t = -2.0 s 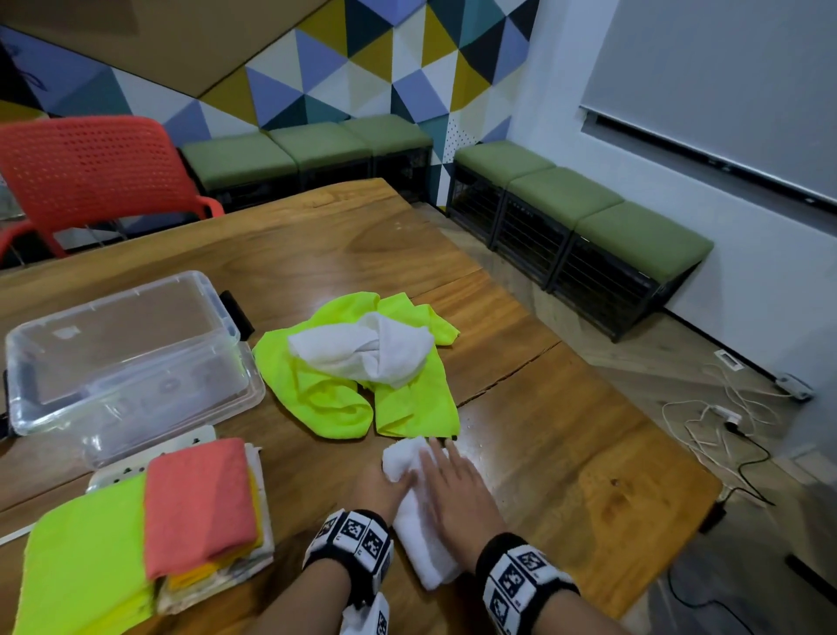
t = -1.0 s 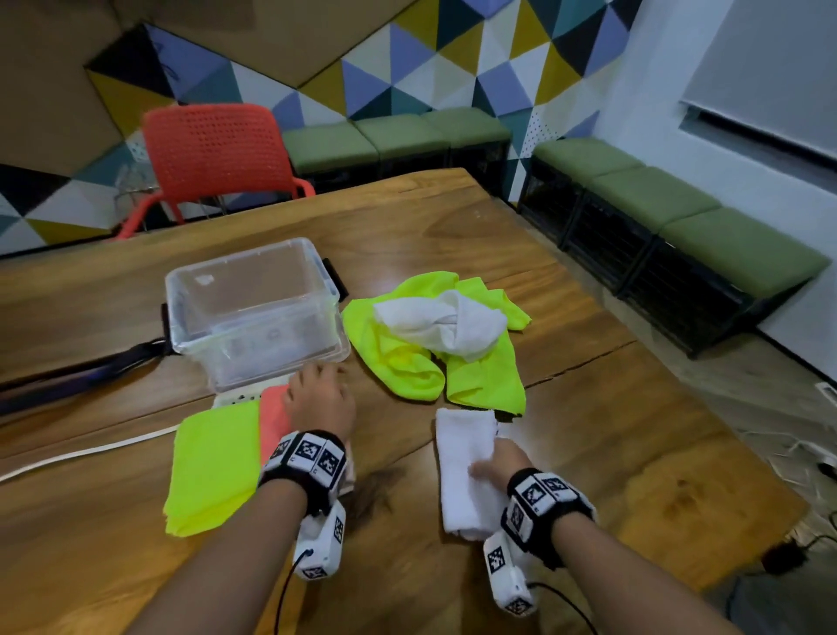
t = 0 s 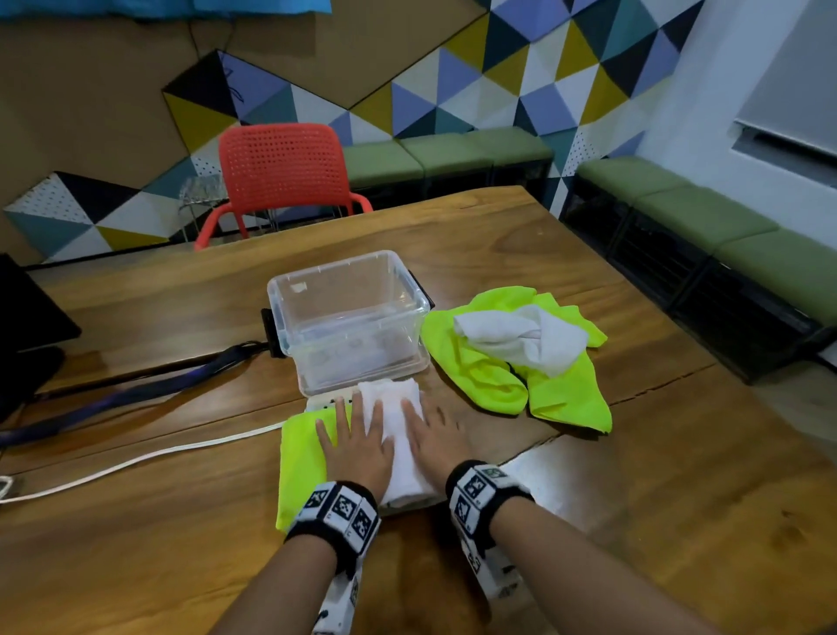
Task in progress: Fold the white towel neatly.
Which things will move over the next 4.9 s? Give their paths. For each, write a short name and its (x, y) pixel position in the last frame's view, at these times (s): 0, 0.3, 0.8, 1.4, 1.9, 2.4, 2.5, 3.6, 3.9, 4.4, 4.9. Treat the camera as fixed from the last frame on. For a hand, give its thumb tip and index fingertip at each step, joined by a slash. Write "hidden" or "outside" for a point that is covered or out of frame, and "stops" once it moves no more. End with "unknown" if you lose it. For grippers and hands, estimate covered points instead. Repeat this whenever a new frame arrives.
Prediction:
white towel with faint stain: (522, 336) (522, 336) (521, 335) (531, 347) (554, 461) (559, 470) (557, 470) (576, 524) (559, 504) (569, 455) (622, 482)
left hand: (390, 425)/(377, 394) (388, 422)/(377, 391) (511, 416)/(514, 396) (536, 390)/(523, 386) (578, 407)/(574, 412) (577, 404)/(570, 404) (576, 403)/(569, 405) (587, 412)/(591, 391) (554, 365)/(551, 371) (460, 305)/(456, 309) (619, 455)/(622, 424)
right hand: (412, 426)/(408, 394) (402, 418)/(406, 393) (549, 378)/(540, 360) (573, 375)/(556, 377) (577, 434)/(575, 397) (580, 411)/(596, 425) (568, 415)/(584, 431) (591, 426)/(598, 437) (580, 450)/(587, 451) (617, 437)/(632, 448) (631, 429)/(611, 428)

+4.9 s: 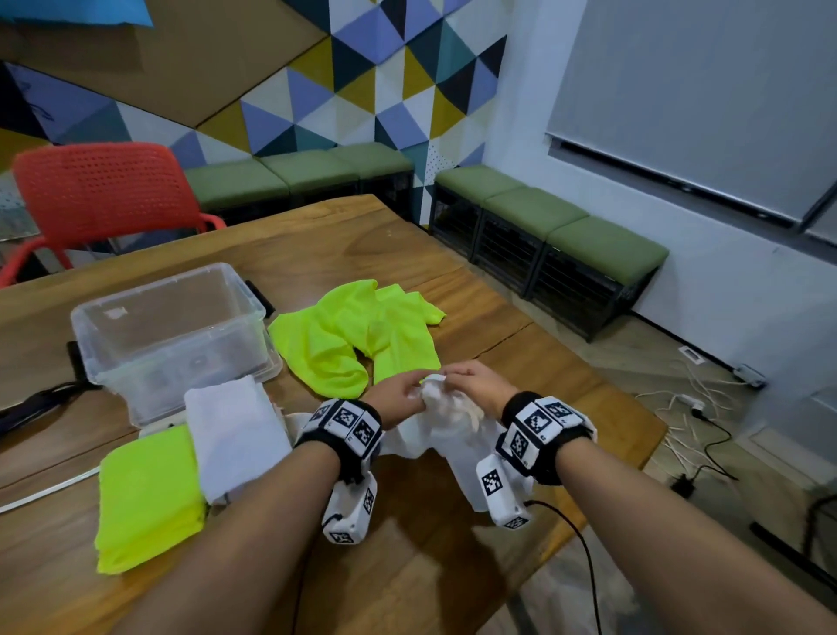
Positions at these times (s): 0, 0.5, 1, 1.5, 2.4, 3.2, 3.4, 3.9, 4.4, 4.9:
white towel with faint stain: (445, 429) (429, 435) (415, 447) (414, 450) (417, 457) (427, 369) (428, 383) (419, 414) (426, 433) (445, 401)
left hand: (431, 406)/(439, 381) (366, 362)/(371, 363) (397, 384)/(405, 383) (395, 387)/(397, 388) (409, 378)/(411, 376) (339, 295)/(345, 293) (338, 306)/(344, 304) (333, 330)/(339, 326) (421, 355)/(410, 343) (403, 405)/(402, 396)
right hand: (440, 382)/(427, 385) (476, 391)/(483, 396) (440, 406)/(429, 394) (407, 393)/(413, 400) (406, 383)/(422, 396) (513, 322)/(519, 307) (515, 322)/(517, 317) (485, 368)/(473, 362) (421, 363)/(427, 362) (476, 301)/(471, 299)

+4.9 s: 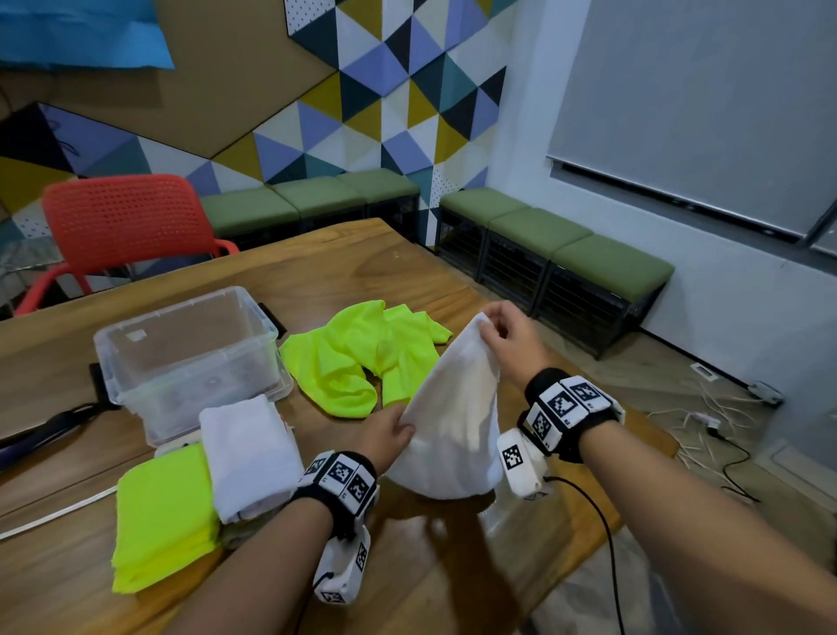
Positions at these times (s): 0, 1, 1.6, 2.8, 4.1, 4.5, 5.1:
white towel with faint stain: (452, 419) (452, 398) (436, 443) (437, 429) (430, 446) (432, 446) (435, 433)
left hand: (411, 422)/(410, 414) (358, 357)/(359, 350) (355, 382)/(356, 376) (393, 492)/(382, 485) (370, 526)/(380, 501) (364, 493)/(356, 487) (357, 438)/(355, 433)
right hand: (481, 320)/(475, 318) (554, 324)/(544, 322) (511, 365)/(506, 366) (398, 503)/(399, 439) (499, 498)/(489, 464) (511, 501)/(508, 480) (509, 422)/(506, 425)

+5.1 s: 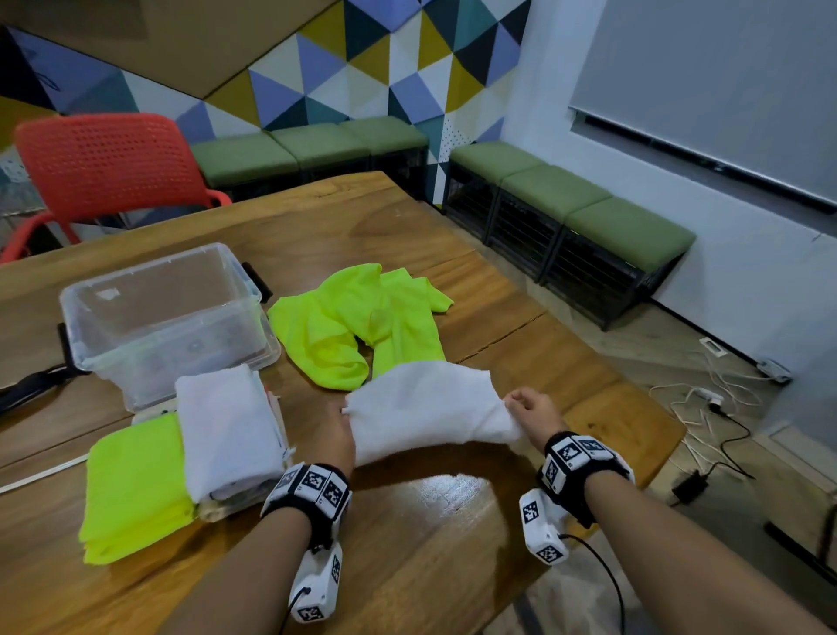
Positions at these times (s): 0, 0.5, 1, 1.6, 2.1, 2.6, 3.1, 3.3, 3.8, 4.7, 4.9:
white towel with faint stain: (428, 410) (422, 444) (412, 449) (408, 446) (415, 437) (413, 436) (416, 437) (416, 436) (405, 433) (421, 433) (420, 437)
left hand: (344, 413)/(342, 407) (329, 435)/(342, 415) (329, 442)/(332, 428) (340, 438)/(342, 412) (398, 425)/(382, 424) (399, 430)/(381, 403) (354, 432)/(343, 406) (351, 435)/(319, 413) (332, 417)/(315, 411) (385, 434)/(387, 400) (385, 428)/(361, 409)
right hand: (507, 402)/(504, 405) (491, 414)/(486, 412) (487, 413)/(489, 413) (467, 414)/(469, 388) (435, 431)/(442, 402) (392, 439)/(397, 408) (384, 436)/(384, 398) (371, 448)/(378, 400) (375, 431)/(386, 398) (406, 409)/(402, 400) (412, 410)/(398, 414)

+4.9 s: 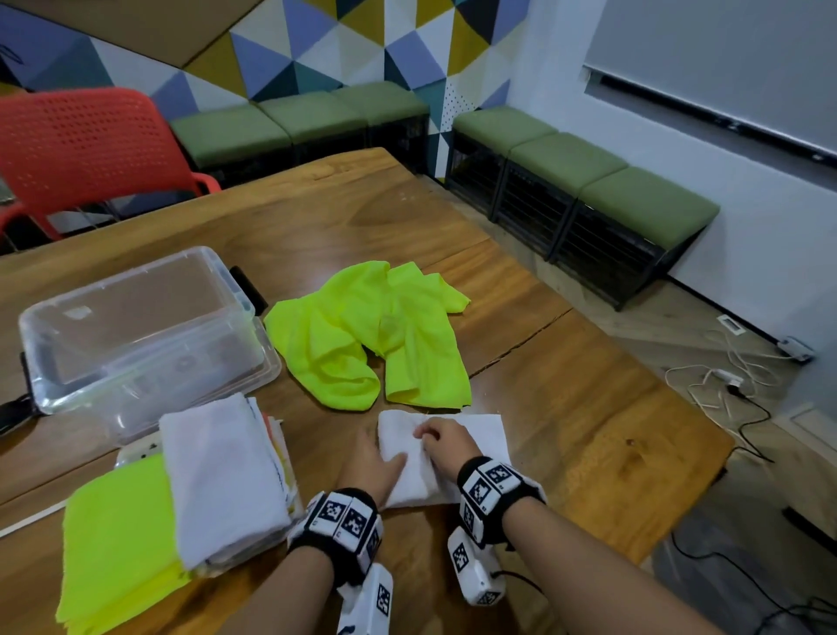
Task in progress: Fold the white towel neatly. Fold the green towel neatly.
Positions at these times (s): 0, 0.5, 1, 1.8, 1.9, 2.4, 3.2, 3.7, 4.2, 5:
white folded towel: (224, 479) (224, 479) (224, 479) (224, 479) (224, 479) (224, 479) (194, 504) (216, 476) stops
white towel with faint stain: (439, 457) (431, 456) (456, 453) (393, 396) (344, 389) (115, 475) (152, 496) (115, 516) stops
neon green towel: (420, 335) (420, 335) (420, 335) (420, 335) (420, 335) (420, 335) (420, 335) (420, 335) (440, 397) (436, 490)
left hand: (401, 455)/(374, 430) (415, 424)/(409, 438) (451, 450)/(421, 437) (378, 410)/(350, 363) (326, 405)/(317, 359) (83, 503)/(77, 452) (112, 478)/(112, 447) (389, 434)/(393, 412) (394, 377)/(373, 371) (417, 493)/(391, 469)
right hand: (431, 433)/(415, 435) (434, 406)/(406, 436) (475, 441)/(474, 434) (413, 402)/(421, 364) (366, 398)/(361, 355) (133, 480)/(117, 428) (185, 434)/(177, 416) (427, 420)/(417, 412) (437, 500)/(448, 506) (475, 451)/(443, 423)

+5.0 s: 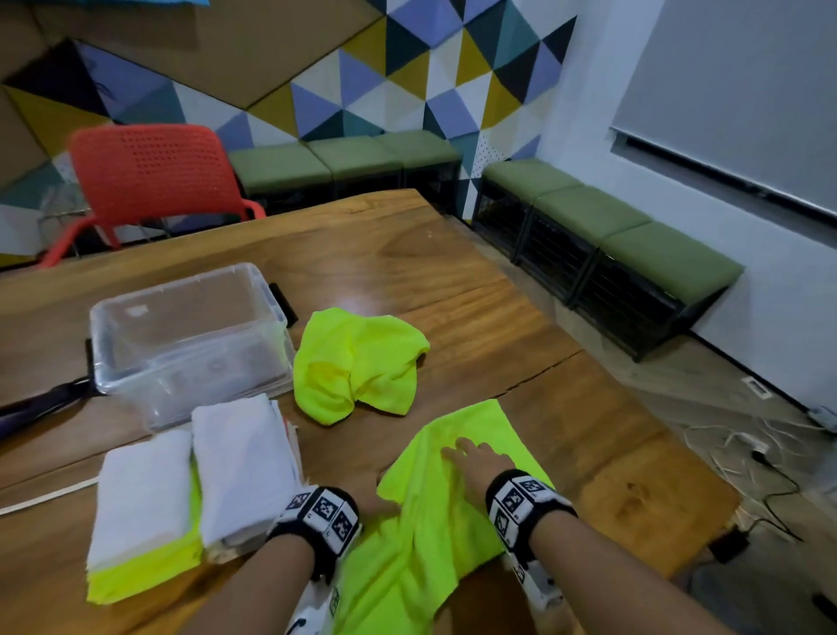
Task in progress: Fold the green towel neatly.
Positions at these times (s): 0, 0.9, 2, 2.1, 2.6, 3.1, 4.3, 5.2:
neon green towel: (434, 511) (453, 479) (442, 451) (443, 451) (461, 446) (482, 415) (473, 477) (456, 484)
left hand: (415, 510)/(392, 487) (398, 465)/(398, 427) (347, 467)/(352, 454) (342, 465)/(342, 450) (331, 430)/(337, 409) (326, 355)/(317, 352) (333, 493)/(325, 462) (413, 460)/(397, 440)
right hand: (474, 475)/(446, 446) (468, 454)/(431, 424) (497, 498)/(485, 481) (526, 497)/(519, 485) (589, 458)/(588, 456) (656, 376)/(650, 390) (431, 523)/(442, 465) (500, 448)/(516, 421)

